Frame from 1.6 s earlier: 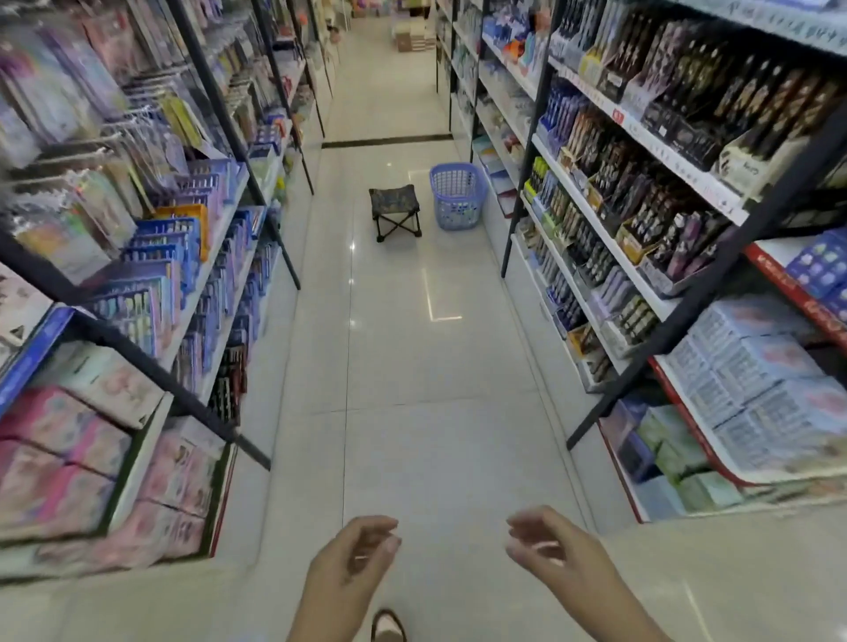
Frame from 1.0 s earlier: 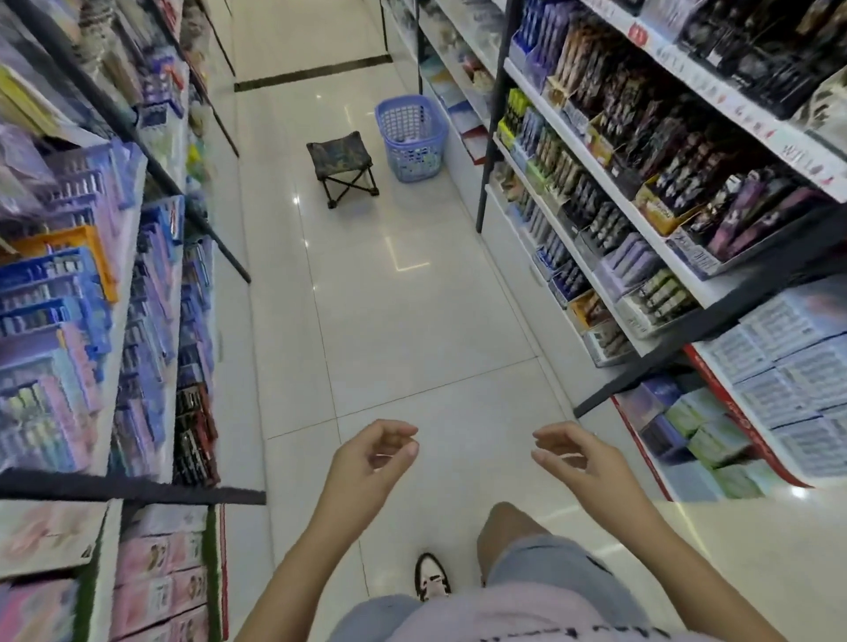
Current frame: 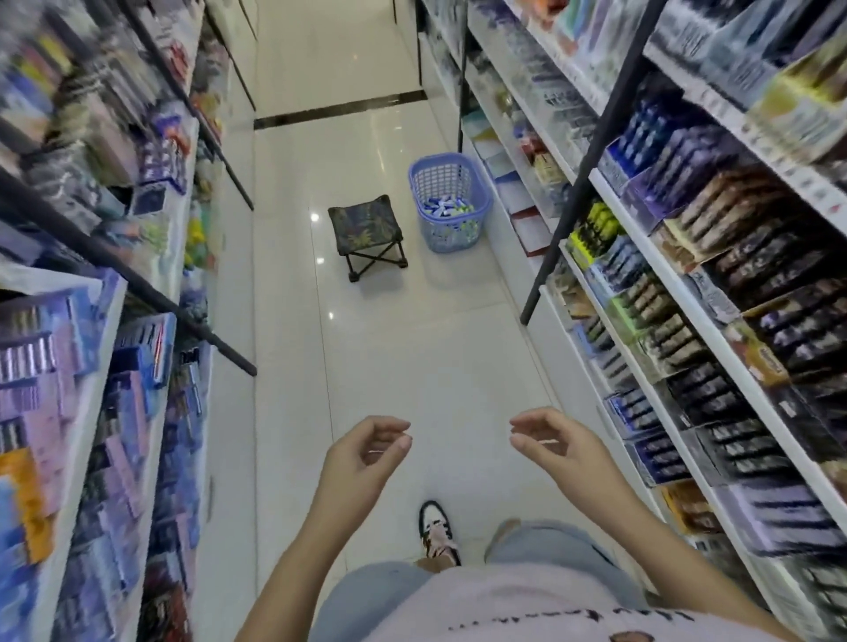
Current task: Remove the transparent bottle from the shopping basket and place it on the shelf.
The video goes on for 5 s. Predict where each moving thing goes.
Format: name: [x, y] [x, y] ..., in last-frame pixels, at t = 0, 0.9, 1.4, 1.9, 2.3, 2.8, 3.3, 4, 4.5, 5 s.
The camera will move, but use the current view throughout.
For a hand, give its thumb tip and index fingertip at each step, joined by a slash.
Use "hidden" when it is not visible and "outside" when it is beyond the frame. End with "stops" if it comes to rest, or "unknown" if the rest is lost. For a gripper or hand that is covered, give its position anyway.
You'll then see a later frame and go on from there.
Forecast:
left hand: [409, 441]/[410, 430] [341, 181]/[339, 180] [352, 100]/[355, 97] [383, 42]/[386, 40] [433, 34]/[436, 33] [449, 118]/[451, 121] [441, 211]/[446, 215] [447, 222]/[454, 230] [451, 240]/[464, 244] [447, 237]/[450, 241]
right hand: [512, 440]/[511, 429] [391, 154]/[390, 147] [409, 116]/[409, 109] [431, 44]/[432, 41] [463, 68]/[463, 72] [461, 148]/[466, 155] [456, 213]/[463, 221] [433, 229]/[439, 235] [434, 233]/[439, 240] [453, 233]/[451, 236]

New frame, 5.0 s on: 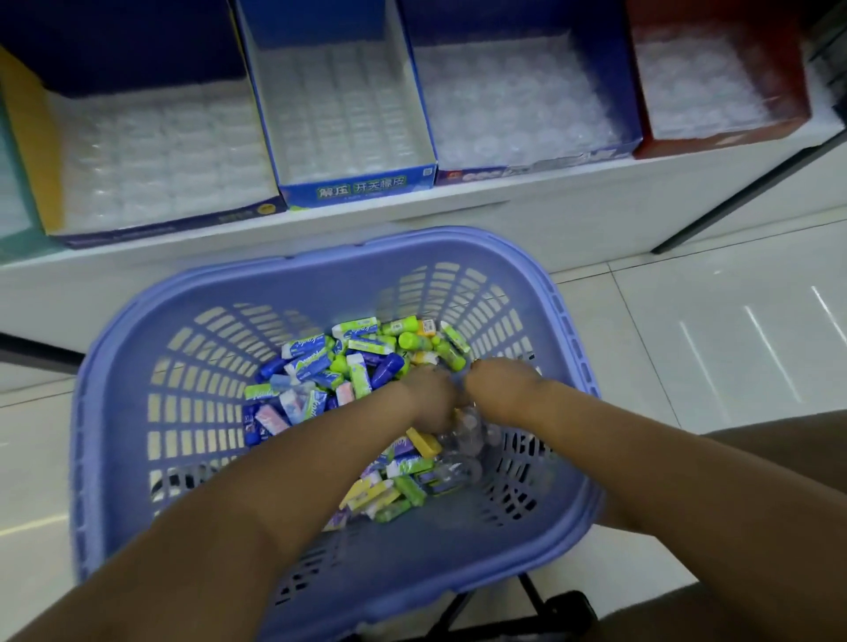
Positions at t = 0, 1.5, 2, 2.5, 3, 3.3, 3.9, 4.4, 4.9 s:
transparent bottle: hidden hidden hidden hidden [422, 371] [419, 298] [322, 104] outside outside
transparent bottle: hidden hidden hidden hidden hidden [365, 291] [216, 245] [330, 139] [506, 103]
left hand: [456, 414]/[452, 406] [451, 484]/[468, 453] [414, 495]/[428, 484] [397, 493]/[387, 482] [433, 417]/[425, 413] [401, 320]/[410, 305] [203, 199]/[243, 212] [344, 126]/[366, 119] [535, 107]/[536, 122]
right hand: [488, 393]/[482, 399] [453, 410]/[439, 385] [462, 428]/[439, 384] [440, 424]/[429, 404] [412, 388]/[425, 382] [378, 309]/[370, 284] [286, 93]/[265, 84] outside [701, 4]/outside

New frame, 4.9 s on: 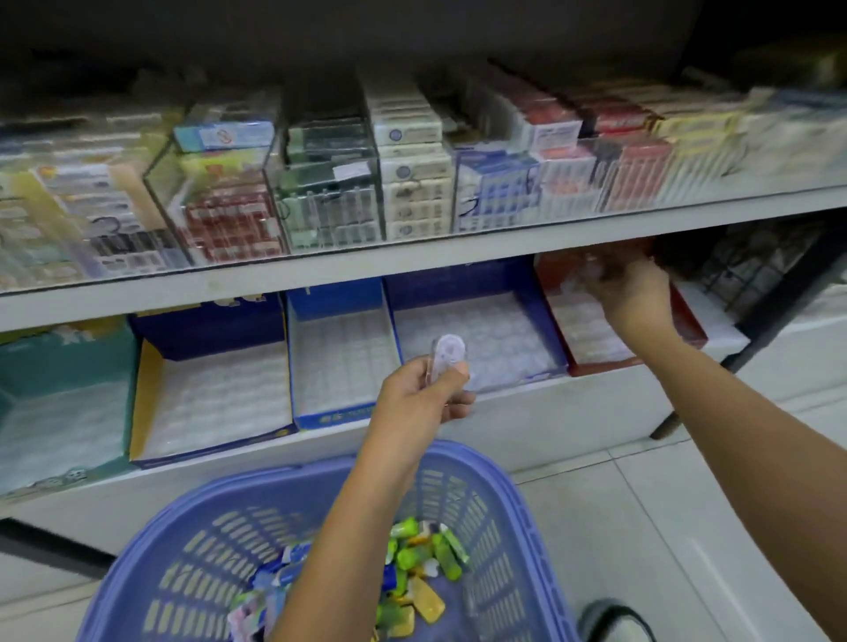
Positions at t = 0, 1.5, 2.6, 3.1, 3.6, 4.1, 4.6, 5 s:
transparent bottle: [582, 275] [559, 287] stops
transparent bottle: [447, 357] [592, 279] [571, 304] stops
transparent bottle: hidden hidden hidden hidden [443, 587] [488, 399] [609, 264] [582, 283]
transparent bottle: hidden hidden hidden hidden [423, 614] [442, 439] [560, 319] [555, 320]
left hand: [462, 363]/[465, 371] [564, 357]/[545, 326] [421, 636]/[430, 621] outside [435, 607]/[426, 628] [427, 411]/[425, 445] [542, 292]/[543, 322] [539, 292]/[540, 324]
right hand: [585, 281]/[589, 275] [580, 279]/[591, 267] [435, 582]/[441, 559] [463, 618]/[464, 609] [450, 593]/[461, 568] [507, 422]/[478, 386] [602, 274]/[605, 262] [597, 287]/[583, 277]

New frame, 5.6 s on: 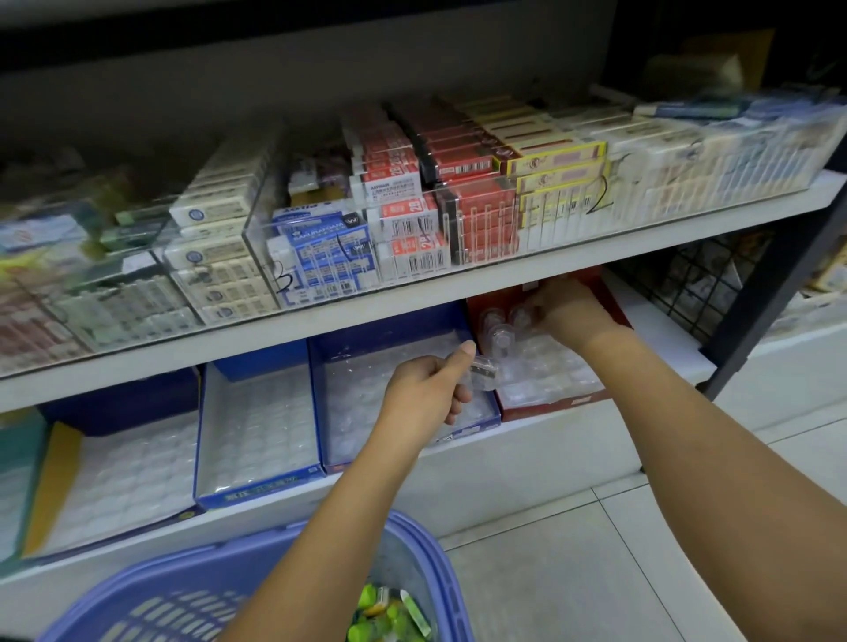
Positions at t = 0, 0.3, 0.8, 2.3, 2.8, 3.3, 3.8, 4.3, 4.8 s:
transparent bottle: [482, 371] [485, 350] [542, 317] [535, 334] stops
transparent bottle: hidden hidden hidden hidden hidden [358, 620] [343, 481] [533, 319] [549, 338]
transparent bottle: outside outside outside outside outside outside outside [431, 393] [505, 346]
left hand: [467, 341]/[469, 379] [470, 319]/[469, 366] [546, 427]/[543, 375] outside outside outside outside [438, 398]/[432, 393] [524, 360]/[505, 340]
right hand: [535, 317]/[533, 315] [506, 332]/[502, 305] [542, 325]/[540, 301] outside outside [355, 633]/[360, 600] [344, 461]/[335, 483] [541, 301]/[539, 311] [553, 345]/[559, 333]

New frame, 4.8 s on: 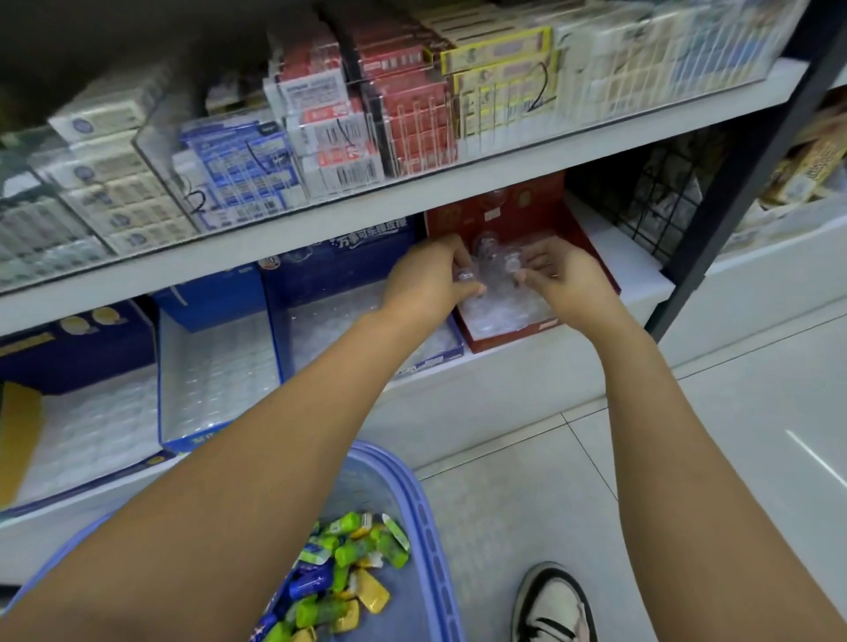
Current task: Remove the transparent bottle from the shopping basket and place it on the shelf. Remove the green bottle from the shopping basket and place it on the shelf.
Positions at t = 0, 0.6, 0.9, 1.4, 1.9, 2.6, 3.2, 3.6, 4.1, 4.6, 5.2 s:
transparent bottle: [466, 275] [482, 289] stops
green bottle: hidden hidden hidden hidden hidden hidden [271, 473] [268, 395] [306, 283] [299, 296] [295, 296]
green bottle: hidden hidden hidden hidden hidden hidden [258, 461] [268, 391] [311, 380] [308, 386] [278, 349]
left hand: [486, 289]/[466, 269] [490, 286]/[479, 263] [489, 284]/[478, 263] [376, 349]/[366, 369] [270, 631]/[287, 609] [303, 609]/[308, 589] [238, 470]/[238, 482] [245, 401]/[264, 402] [294, 377]/[291, 373] [294, 377]/[300, 381] [270, 354]/[259, 334]
right hand: [515, 273]/[522, 261] [519, 291]/[520, 257] [508, 263]/[505, 258] [403, 315]/[412, 316] [336, 554]/[327, 521] [348, 556]/[354, 542] [288, 483]/[245, 471] [272, 406]/[245, 375] [311, 287]/[309, 279] [302, 297]/[287, 282] [250, 310]/[258, 319]

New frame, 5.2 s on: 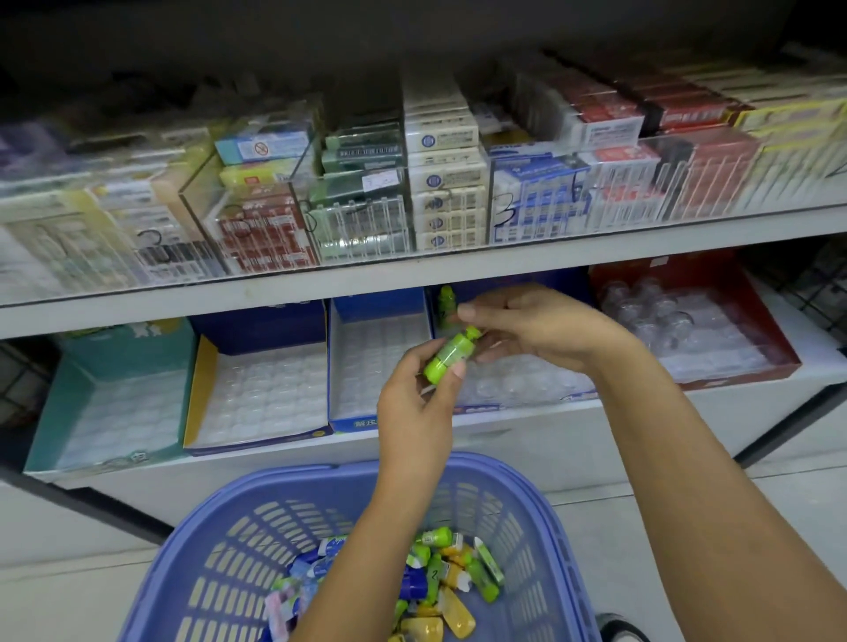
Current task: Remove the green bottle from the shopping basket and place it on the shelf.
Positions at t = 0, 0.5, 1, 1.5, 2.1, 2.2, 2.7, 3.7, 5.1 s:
green bottle: [451, 355] [476, 324] [471, 302] stops
green bottle: [482, 578] [482, 578] [482, 578] [482, 578] [482, 578] hidden hidden [478, 335] hidden
green bottle: hidden hidden hidden hidden hidden hidden hidden [372, 424] [398, 375]
left hand: [459, 359]/[453, 338] [461, 322]/[483, 329] [511, 425]/[510, 375] [508, 428]/[510, 380] [419, 632]/[437, 605] [426, 630]/[441, 591] [419, 581]/[424, 570] [375, 440]/[404, 420] [418, 408]/[386, 374]
right hand: [455, 315]/[447, 324] [481, 312]/[473, 309] [472, 303]/[474, 301] [460, 317]/[469, 298] [463, 571]/[463, 552] [459, 574]/[464, 558] [454, 555]/[460, 545] [484, 335]/[478, 313] [394, 370]/[397, 354]

